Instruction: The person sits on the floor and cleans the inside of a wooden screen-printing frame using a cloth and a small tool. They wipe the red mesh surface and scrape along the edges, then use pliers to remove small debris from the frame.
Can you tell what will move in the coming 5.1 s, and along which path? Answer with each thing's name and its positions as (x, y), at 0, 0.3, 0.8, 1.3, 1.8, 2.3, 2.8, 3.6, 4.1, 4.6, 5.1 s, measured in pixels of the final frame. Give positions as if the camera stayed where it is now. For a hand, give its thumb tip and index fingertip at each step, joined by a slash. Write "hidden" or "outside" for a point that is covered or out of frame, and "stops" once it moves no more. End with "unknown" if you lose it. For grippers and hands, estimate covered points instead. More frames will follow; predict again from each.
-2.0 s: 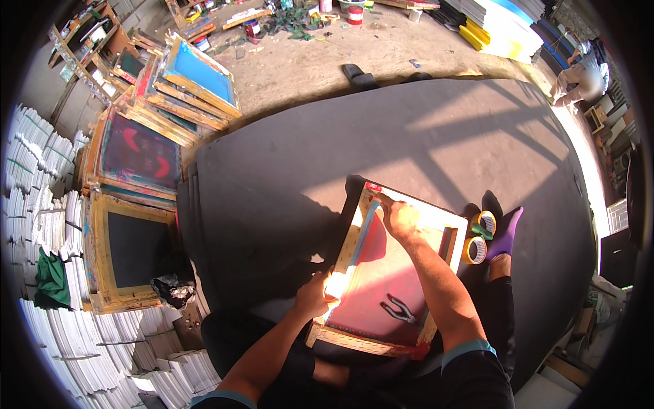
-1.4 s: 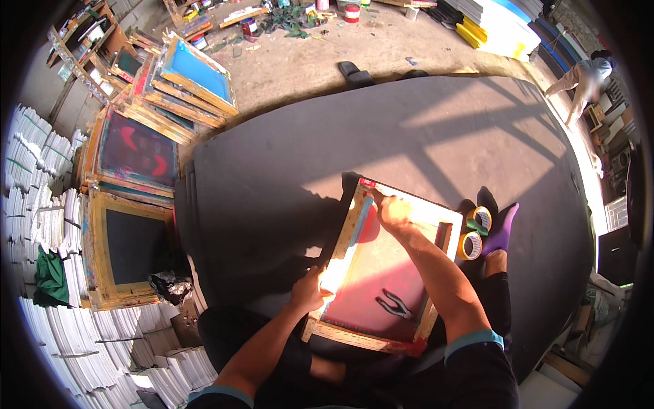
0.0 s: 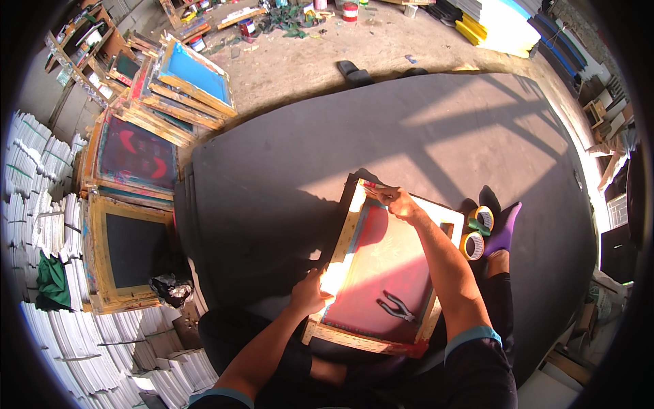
wooden screen-printing frame with red mesh: (383, 268) (384, 267) (386, 268) (384, 268) (384, 269) (387, 269) (387, 269) (361, 264) (368, 264) (362, 251) (365, 234)
small red-handled screwdriver: (380, 193) (380, 196) (383, 191) (381, 192) (379, 189) (406, 216) (431, 266) (416, 223) (439, 276) (429, 265) (421, 278)
left hand: (331, 296)/(325, 263) (332, 294)/(326, 262) (337, 295)/(326, 266) (335, 295)/(326, 264) (334, 293)/(324, 264) (337, 294)/(328, 262) (331, 287)/(322, 268) (331, 320)/(324, 307) (326, 311)/(336, 291) (339, 306)/(341, 284) (375, 299)/(371, 278)
right hand: (379, 195)/(369, 187) (380, 203)/(374, 189) (380, 191)/(370, 184) (378, 194)/(371, 185) (374, 187)/(370, 186) (402, 225)/(409, 213) (431, 277)/(443, 275) (415, 231)/(418, 219) (432, 284)/(450, 275) (420, 275)/(439, 261) (416, 286)/(426, 275)

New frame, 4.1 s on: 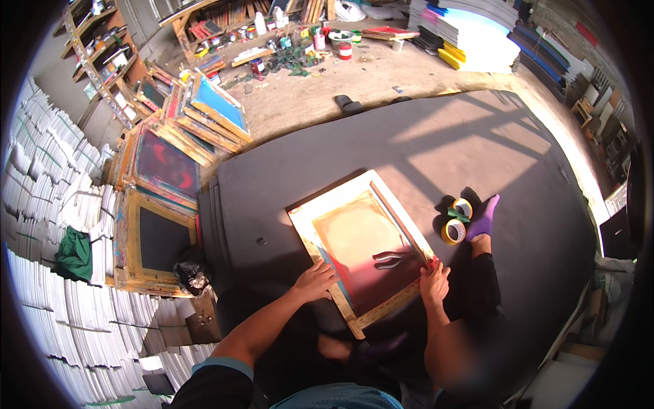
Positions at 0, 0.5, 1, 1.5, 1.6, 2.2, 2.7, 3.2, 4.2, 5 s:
wooden screen-printing frame with red mesh: (364, 251) (358, 240) (360, 226) stops
small red-handled screwdriver: (428, 263) (421, 254) (408, 264) (335, 272) (318, 269) (291, 254) (287, 251) (294, 254) (299, 262) (367, 249)
left hand: (330, 298)/(338, 278) (342, 293)/(343, 272) (373, 285)/(368, 266) (285, 250)/(285, 253) (289, 248)/(290, 251) (293, 249)/(296, 254) (293, 251)/(295, 251) (293, 250)/(296, 252) (292, 249)/(295, 253) (333, 274)/(325, 251)
right hand: (423, 269)/(439, 261) (411, 261)/(426, 249) (408, 271)/(416, 261) (343, 277)/(346, 271) (330, 275)/(333, 267) (316, 270)/(315, 259) (313, 272)/(312, 259) (314, 268)/(313, 259) (315, 262)/(310, 260) (375, 259)/(378, 250)

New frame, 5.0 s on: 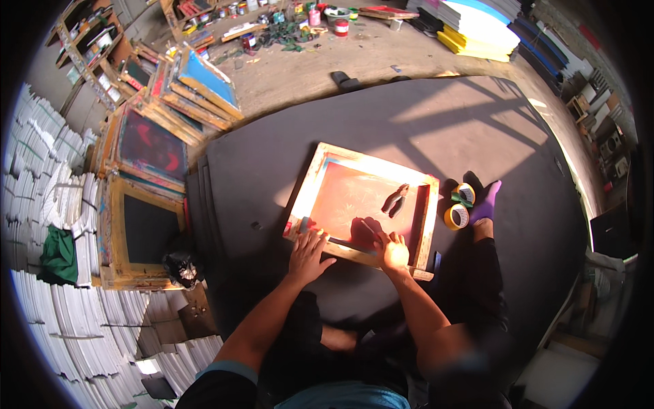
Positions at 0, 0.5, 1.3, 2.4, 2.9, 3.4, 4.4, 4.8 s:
dark-handled pliers: (394, 200) (400, 198) (404, 218) (390, 193) stops
left hand: (333, 259)/(325, 235) (330, 259)/(328, 241) (327, 261)/(323, 247) (333, 268)/(328, 257) stops
right hand: (377, 244)/(380, 234) (386, 201)/(406, 201) (395, 222)/(395, 222) (383, 193)/(382, 198) (386, 191)/(384, 196) (382, 188)/(382, 195) (380, 189)/(375, 196) (383, 187)/(376, 195)

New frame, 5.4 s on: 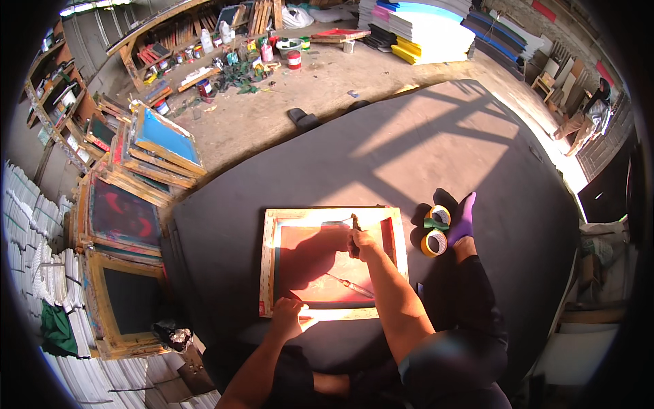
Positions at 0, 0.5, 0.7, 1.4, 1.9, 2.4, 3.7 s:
dark-handled pliers: (355, 234) (359, 229) (333, 250) (263, 311) (279, 306) (346, 246) (359, 228)
left hand: (315, 318)/(306, 307) (317, 317)/(309, 308) (298, 297)/(292, 292) (248, 299)/(253, 302) (246, 304)/(240, 305) (267, 297)/(260, 291) (271, 301)/(265, 293)
right hand: (348, 229)/(351, 236) (353, 233)/(357, 239) (331, 256)/(338, 258) (262, 321)/(273, 320) (274, 305)/(278, 310) (342, 239)/(341, 247) (349, 225)/(355, 238)

